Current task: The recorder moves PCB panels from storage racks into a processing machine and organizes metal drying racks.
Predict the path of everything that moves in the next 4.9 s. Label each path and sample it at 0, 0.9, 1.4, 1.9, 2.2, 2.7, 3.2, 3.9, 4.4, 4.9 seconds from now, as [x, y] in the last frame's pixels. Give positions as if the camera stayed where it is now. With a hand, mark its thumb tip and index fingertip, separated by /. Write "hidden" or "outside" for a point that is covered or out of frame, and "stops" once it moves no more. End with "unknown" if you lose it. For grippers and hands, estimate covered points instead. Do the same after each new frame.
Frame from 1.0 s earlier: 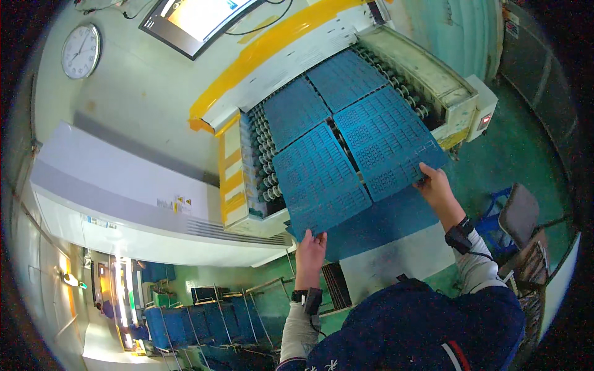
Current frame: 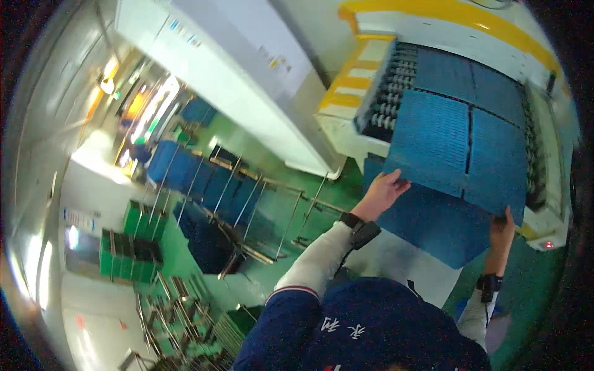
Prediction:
blue PCB panel: [430, 141] [435, 112] stops
blue PCB panel: [497, 164] [498, 131] stops
blue PCB panel: [338, 236] [338, 236] [338, 236] [338, 236] [338, 236] [339, 234] [342, 245] [314, 234] [312, 222] [386, 214]
blue PCB panel: [342, 237] [342, 237] [342, 237] [342, 237] [342, 237] [341, 235] [344, 246] [316, 235] [313, 224] [387, 216]
left hand: [397, 171]/[399, 170] [339, 225]/[344, 224] [294, 260]/[298, 261] [317, 257]/[318, 258] [325, 252]/[324, 250] [331, 249]/[330, 246] [322, 270]/[322, 268] [301, 255]/[305, 253] [285, 242]/[292, 236] [347, 228]/[353, 221]
right hand: [501, 212]/[502, 205] [475, 209]/[471, 209] [354, 220]/[352, 225] [338, 231]/[341, 234] [342, 239]/[346, 244] [344, 243]/[349, 247] [348, 243]/[350, 245] [324, 233]/[328, 238] [348, 234]/[350, 238] [414, 262]/[404, 258]

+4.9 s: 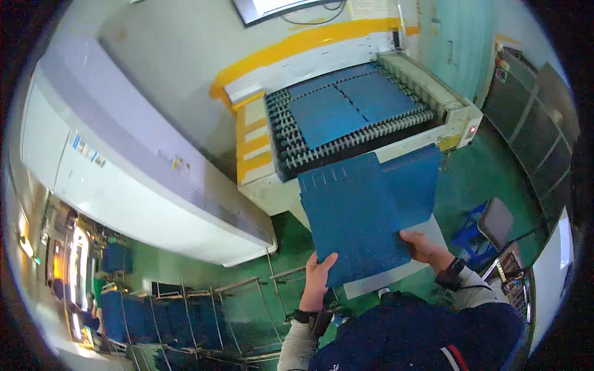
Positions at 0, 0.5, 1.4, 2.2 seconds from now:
blue PCB panel: [353, 220] [371, 189] [341, 181] [340, 168]
blue PCB panel: [355, 220] [374, 189] [416, 150] [411, 140]
left hand: [334, 255]/[332, 247] [351, 218]/[349, 214] [322, 223]/[319, 219] [325, 216]/[314, 205]
right hand: [402, 230]/[393, 236] [414, 196]/[404, 199] [452, 165]/[446, 168] [434, 165]/[432, 170]

